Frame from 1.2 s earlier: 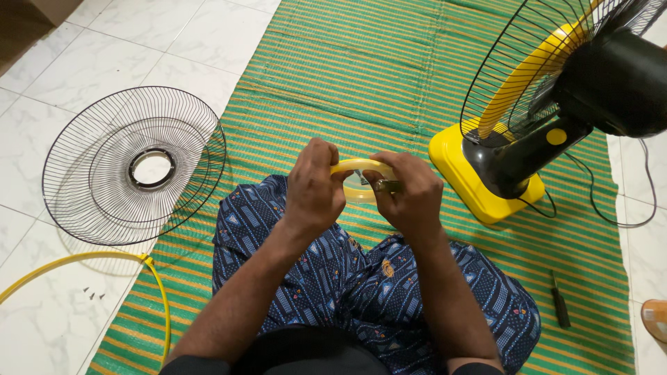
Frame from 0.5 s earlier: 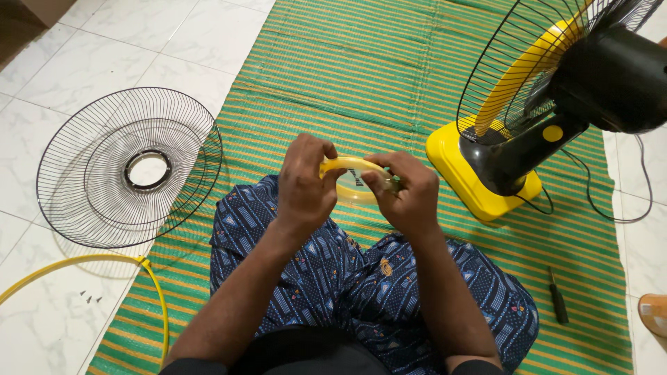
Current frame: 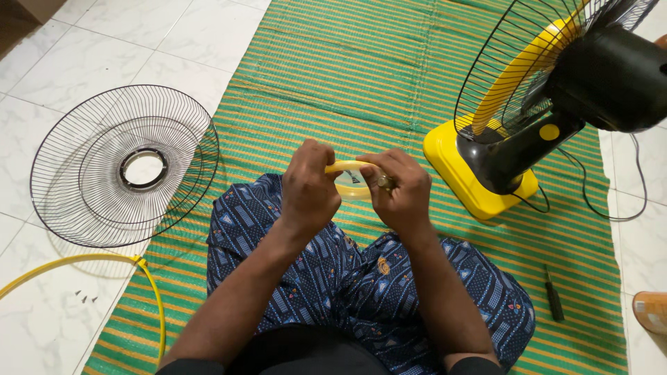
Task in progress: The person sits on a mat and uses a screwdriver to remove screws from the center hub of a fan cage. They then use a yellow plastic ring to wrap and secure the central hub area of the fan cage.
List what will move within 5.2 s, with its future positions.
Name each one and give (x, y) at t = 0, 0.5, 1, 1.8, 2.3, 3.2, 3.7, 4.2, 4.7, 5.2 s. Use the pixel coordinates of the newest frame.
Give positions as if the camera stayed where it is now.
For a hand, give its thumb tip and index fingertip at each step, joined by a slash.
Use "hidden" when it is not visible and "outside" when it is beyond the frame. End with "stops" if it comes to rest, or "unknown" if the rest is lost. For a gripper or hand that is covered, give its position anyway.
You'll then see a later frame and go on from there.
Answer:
small yellow plastic ring: (352, 178) (354, 177) (346, 181) (354, 176) (354, 178) (367, 192) (361, 201) (356, 195) (365, 221) (371, 216)
clear plastic hub cap with logo: (351, 181) (353, 180) (345, 185) (353, 180) (354, 182) (355, 197) (356, 206) (356, 216) (356, 225) (355, 216)
metal-capped tester screwdriver: (386, 182) (391, 179) (370, 187) (388, 182) (395, 186) (399, 176) (376, 191) (367, 179) (368, 175) (386, 171)
left hand: (339, 169)/(331, 162) (346, 170)/(328, 155) (336, 170)/(321, 165) (335, 166)/(320, 157) (341, 169)/(325, 155) (345, 171)/(346, 169) (347, 179)/(348, 174) (347, 177)/(343, 168) (356, 191)/(355, 177) (347, 184)/(350, 168)
right hand: (358, 164)/(360, 154) (363, 168)/(369, 147) (343, 175)/(352, 158) (362, 169)/(369, 149) (361, 172)/(369, 155) (376, 193)/(367, 160) (374, 219)/(344, 161) (361, 232)/(343, 150) (376, 224)/(349, 164) (365, 188)/(370, 171)

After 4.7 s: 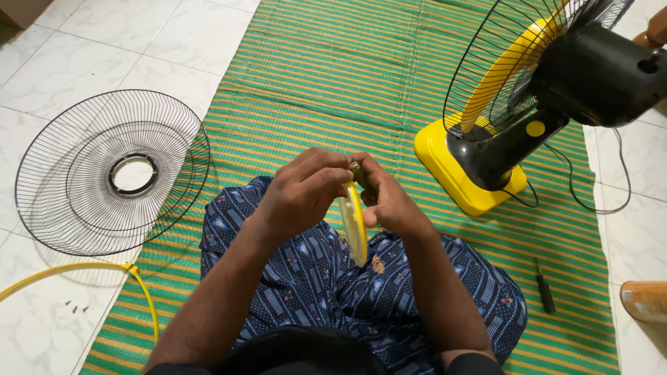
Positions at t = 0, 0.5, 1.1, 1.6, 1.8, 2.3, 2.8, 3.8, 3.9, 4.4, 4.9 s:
small yellow plastic ring: (357, 219) (363, 215) (345, 199) (351, 207) (363, 206) (354, 188) (402, 167) (227, 168) (185, 172) (140, 171) (164, 171)
clear plastic hub cap with logo: (349, 223) (348, 215) (336, 204) (328, 209) (333, 214) (309, 204) (296, 186) (217, 165) (175, 169) (138, 168) (164, 169)
metal-capped tester screwdriver: (360, 174) (378, 170) (392, 165) (403, 176) (416, 173) (388, 163) (399, 158) (371, 170) (369, 170) (384, 158) (631, 145)
left hand: (349, 190)/(347, 176) (339, 183)/(342, 167) (346, 183)/(337, 159) (343, 192)/(333, 157) (349, 199)/(342, 172) (329, 174)/(337, 148) (311, 160)/(339, 154) (200, 173)/(198, 165) (169, 181)/(158, 178) (133, 188)/(123, 192) (238, 123)/(242, 122)
right hand: (369, 221)/(341, 163) (357, 186)/(362, 170) (360, 182)/(368, 156) (370, 195)/(376, 163) (385, 193)/(391, 160) (365, 161)/(365, 136) (390, 143)/(376, 135) (350, 166)/(347, 149) (348, 168)/(346, 149) (369, 153)/(367, 133) (648, 138)/(627, 110)

